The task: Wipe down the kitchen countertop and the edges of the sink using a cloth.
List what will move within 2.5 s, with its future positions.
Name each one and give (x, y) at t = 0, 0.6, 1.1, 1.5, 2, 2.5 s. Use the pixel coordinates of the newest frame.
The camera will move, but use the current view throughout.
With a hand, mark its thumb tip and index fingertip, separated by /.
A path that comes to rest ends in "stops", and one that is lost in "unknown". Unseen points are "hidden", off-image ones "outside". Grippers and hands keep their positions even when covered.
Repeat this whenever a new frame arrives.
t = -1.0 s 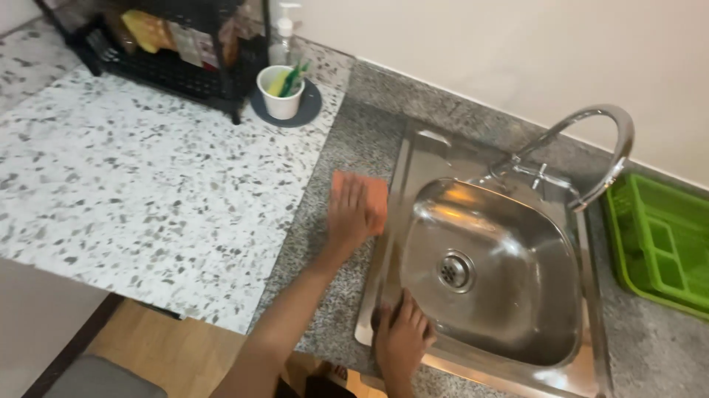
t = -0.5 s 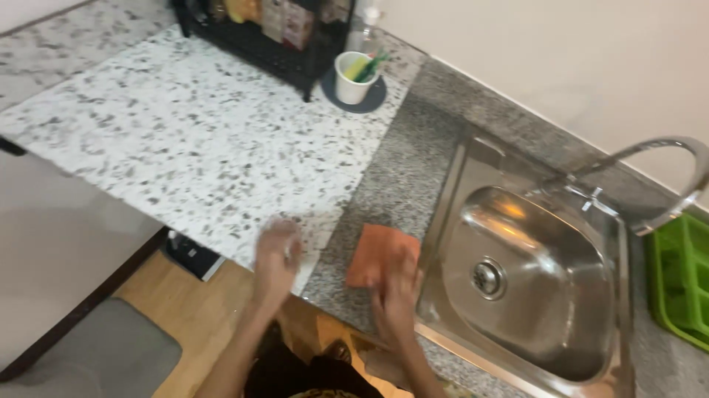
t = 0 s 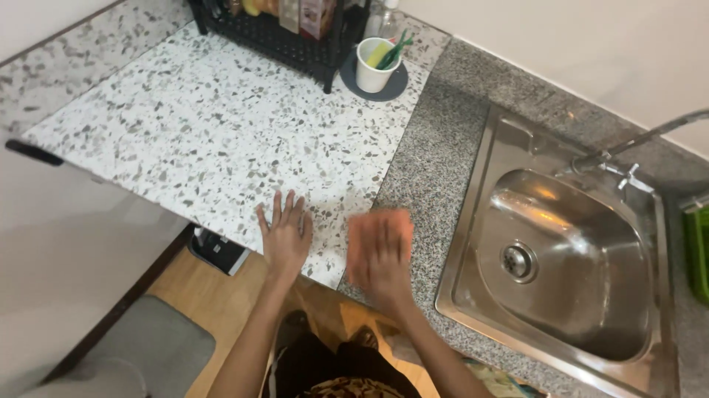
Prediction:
orange cloth: (379, 243) (386, 217) (426, 195) (356, 223) (410, 188) (363, 269)
right hand: (356, 258)/(368, 224) (360, 223)/(379, 196) (402, 204)/(417, 180) (333, 237)/(346, 206) (382, 194)/(406, 173) (376, 293)/(351, 275)

